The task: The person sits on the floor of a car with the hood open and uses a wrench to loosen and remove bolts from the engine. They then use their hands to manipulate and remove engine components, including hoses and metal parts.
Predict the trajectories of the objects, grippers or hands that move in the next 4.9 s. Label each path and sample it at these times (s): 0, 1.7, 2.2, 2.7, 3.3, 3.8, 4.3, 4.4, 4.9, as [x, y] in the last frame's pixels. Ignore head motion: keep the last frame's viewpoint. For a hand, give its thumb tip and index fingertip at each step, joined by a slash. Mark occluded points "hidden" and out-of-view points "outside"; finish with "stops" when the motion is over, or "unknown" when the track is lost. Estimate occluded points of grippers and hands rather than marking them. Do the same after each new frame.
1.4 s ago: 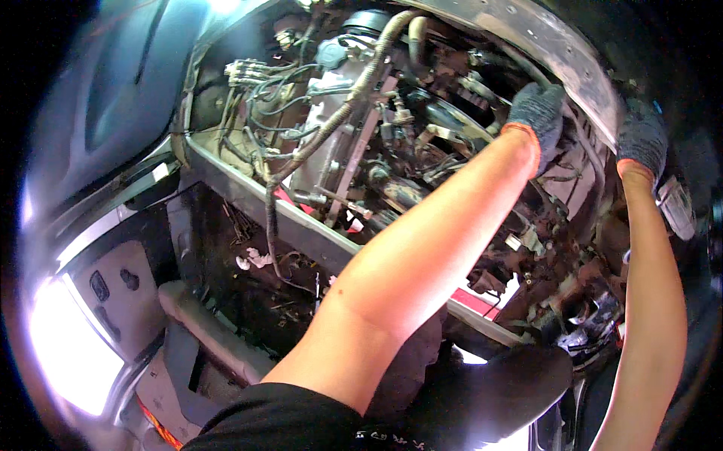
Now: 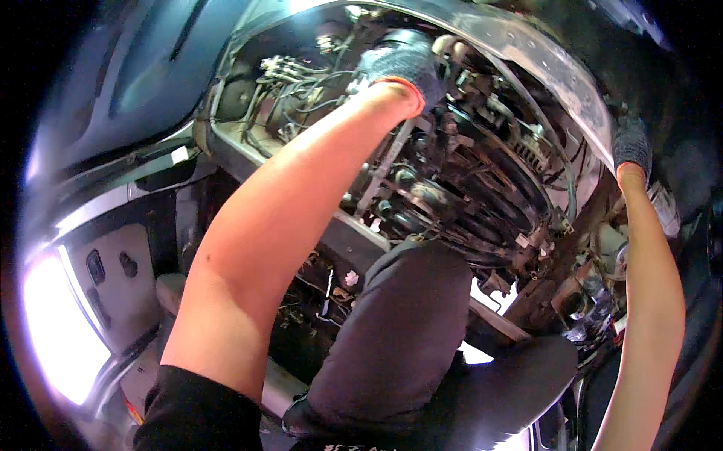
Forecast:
long grey rubber hose: [522, 92] [368, 96] [391, 98] [420, 110] [340, 90] [502, 91] [545, 114] [538, 117] [543, 107]
corrugated wiring harness: hidden [395, 142] [413, 164] [406, 146] [393, 144] [357, 135] [377, 116] [381, 105] [389, 99]
left hand: [462, 61]/[433, 47] [389, 98]/[399, 103] [396, 109]/[396, 120] [406, 99]/[408, 92] [346, 80]/[365, 80] [531, 125]/[517, 105] [379, 99]/[358, 90] [386, 108]/[374, 99] [394, 91]/[380, 76]
right hand: [624, 117]/[625, 102] [425, 74]/[422, 80] [457, 83]/[448, 76] [460, 111]/[457, 106] [441, 109]/[433, 101] [500, 101]/[502, 98] [580, 158]/[578, 162] [568, 161]/[567, 162] [558, 152]/[557, 150]

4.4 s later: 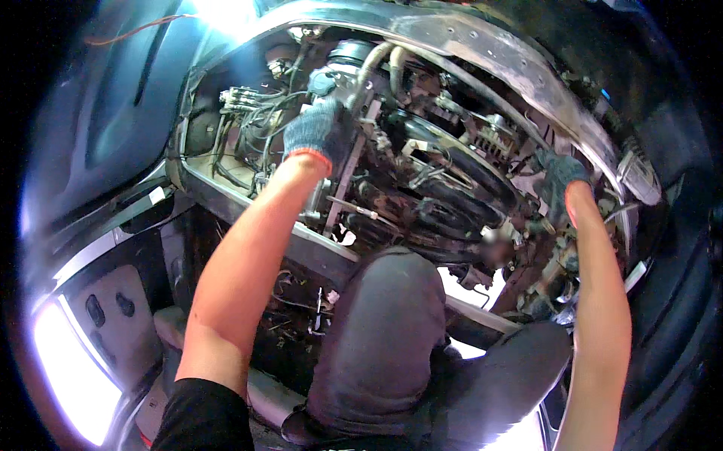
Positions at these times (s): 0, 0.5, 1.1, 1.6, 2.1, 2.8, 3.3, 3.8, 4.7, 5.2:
long grey rubber hose: [506, 110] [510, 101] [540, 128] [559, 146] [560, 143] [545, 144] [525, 128] [517, 129] [499, 125] [489, 118]
corrugated wiring harness: [345, 122] [348, 117] [341, 149] [341, 149] [341, 149] [341, 149] [341, 149] [315, 156] [325, 167] [330, 168]
left hand: [351, 123]/[339, 116] [355, 107]/[341, 93] [514, 184]/[519, 168] [561, 218]/[551, 215] [570, 222]/[558, 215] [547, 215]/[530, 209] [555, 218]/[554, 208] [398, 59]/[400, 55] [398, 71]/[400, 77] [385, 80]/[384, 78]
right hand: [539, 151]/[540, 151] [527, 144]/[527, 141] [553, 160]/[549, 157] [570, 188]/[565, 183] [558, 217]/[554, 212] [561, 207]/[560, 196] [557, 168]/[556, 158] [553, 189]/[553, 180] [538, 190]/[530, 184] [548, 197]/[532, 200]

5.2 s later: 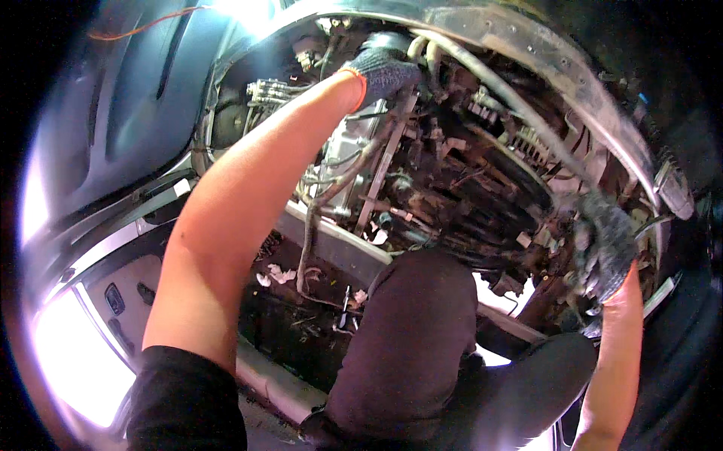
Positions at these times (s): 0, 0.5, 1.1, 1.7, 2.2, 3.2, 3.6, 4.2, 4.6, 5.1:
long grey rubber hose: [531, 117] [415, 149] [376, 135] [305, 89] [393, 101] [433, 124] [453, 106] [496, 69] [505, 86] [580, 120]
corrugated wiring harness: [361, 163] [383, 166] [358, 168] [380, 161] [388, 153] [363, 127] [369, 139] [360, 135] [365, 140] [355, 146]
left hand: [420, 73]/[418, 71] [391, 75]/[401, 73] [383, 69]/[398, 80] [341, 49]/[350, 57] [399, 102]/[409, 89] [357, 140]/[347, 127] [368, 155]/[353, 146] [365, 150]/[353, 125] [357, 103]/[349, 78] [423, 64]/[407, 59]
right hand: [589, 206]/[573, 208] [380, 212]/[388, 213] [413, 95]/[415, 98] [427, 94]/[440, 88] [426, 99]/[422, 98] [443, 85]/[432, 77] [456, 77]/[443, 67] [495, 65]/[493, 64] [481, 63]/[475, 64] [631, 211]/[618, 202]

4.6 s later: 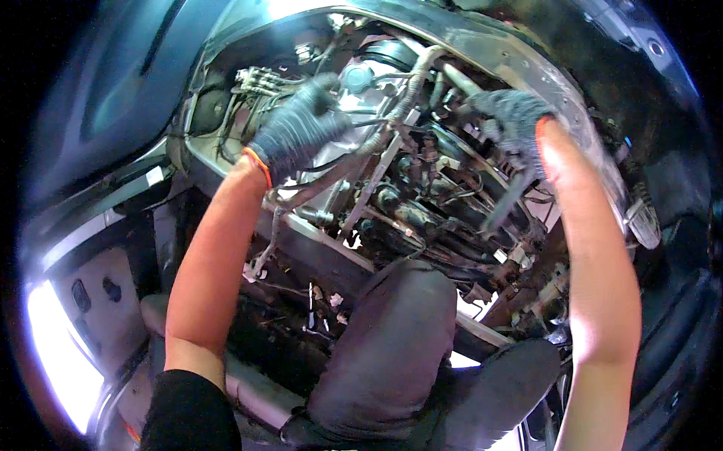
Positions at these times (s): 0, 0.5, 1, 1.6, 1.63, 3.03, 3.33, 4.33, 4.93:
long grey rubber hose: [497, 110] [567, 156] [524, 187] [546, 173] [539, 164] [557, 182] [564, 190] [566, 170] [557, 171]
corrugated wiring harness: [361, 152] [340, 152] [340, 161] hidden hidden [362, 138] stops
taped alternator cable with connector: [535, 189] [535, 189] [535, 189] [535, 189] [535, 189] [535, 189] [535, 189] [535, 189] [515, 191]
left hand: [354, 112]/[346, 82] [419, 76]/[401, 68] [448, 80]/[426, 65] [455, 97]/[462, 81] [463, 117]/[475, 102] [531, 230]/[530, 221] [501, 168]/[495, 161] [512, 174]/[505, 159] [505, 178]/[507, 169]
right hand: [478, 86]/[471, 85] [599, 236]/[588, 228] [546, 246]/[531, 240] [563, 214]/[554, 211] [561, 207]/[552, 205] [554, 223]/[549, 216] [558, 233]/[552, 222] [557, 221]/[553, 220] [537, 206]/[533, 206]

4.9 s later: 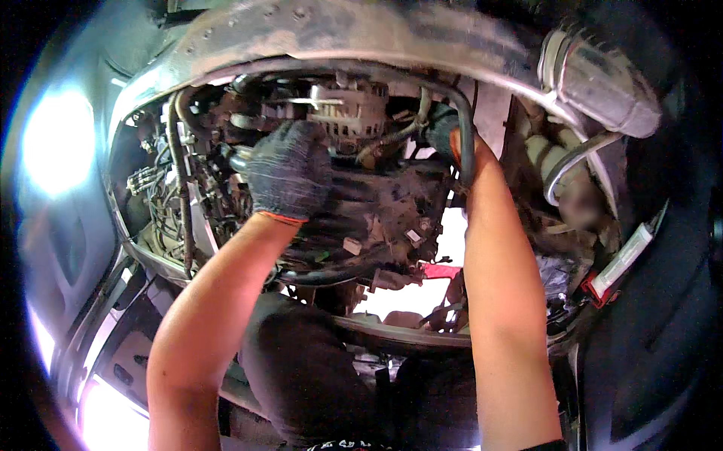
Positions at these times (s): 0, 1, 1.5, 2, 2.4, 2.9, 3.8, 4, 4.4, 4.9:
taped alternator cable with connector: [398, 135] [417, 136] [416, 138] [409, 127] [403, 121] [413, 117] [417, 122] [420, 125] [400, 138] [417, 135]
left hand: [320, 146]/[316, 133] [319, 153]/[320, 139] [316, 145]/[314, 136] [312, 141]/[314, 137] [320, 149]/[318, 139] [330, 139]/[323, 131] [336, 146]/[326, 132] [349, 142]/[338, 126] [331, 137]/[321, 120] [416, 120]/[415, 107]
right hand: [452, 136]/[453, 136] [441, 135]/[440, 134] [428, 141]/[428, 139] [431, 139]/[428, 136] [408, 127]/[398, 127] [433, 94]/[424, 92] [428, 119]/[441, 119] [438, 110]/[436, 110] [439, 110]/[427, 114] [412, 138]/[419, 110]

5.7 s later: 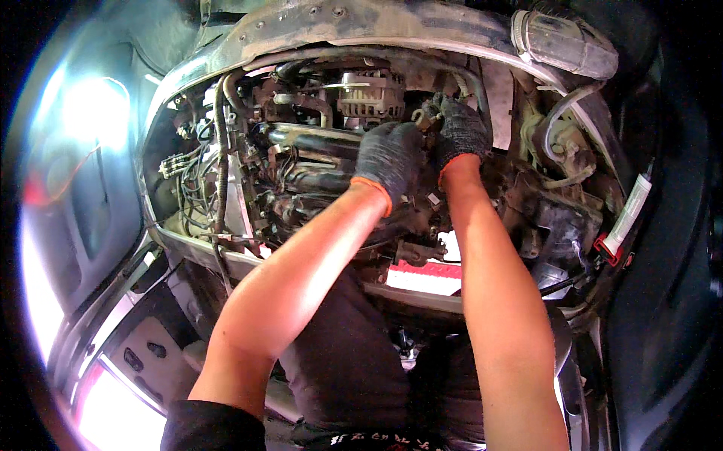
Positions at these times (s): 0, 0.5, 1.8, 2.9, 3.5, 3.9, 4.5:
taped alternator cable with connector: [427, 113] [438, 123] [445, 123] [445, 124] [439, 123] stops
left hand: [418, 152]/[419, 136] [416, 129]/[419, 117] [435, 135]/[443, 120] [434, 131]/[442, 117] [422, 126]/[430, 119] [419, 135]/[433, 120] [415, 130]/[423, 122]
right hand: [441, 120]/[444, 106] [458, 99]/[451, 96] [451, 113]/[446, 101] [454, 117]/[449, 99] [447, 124]/[442, 102] [451, 123]/[446, 102] [444, 117]/[441, 104]

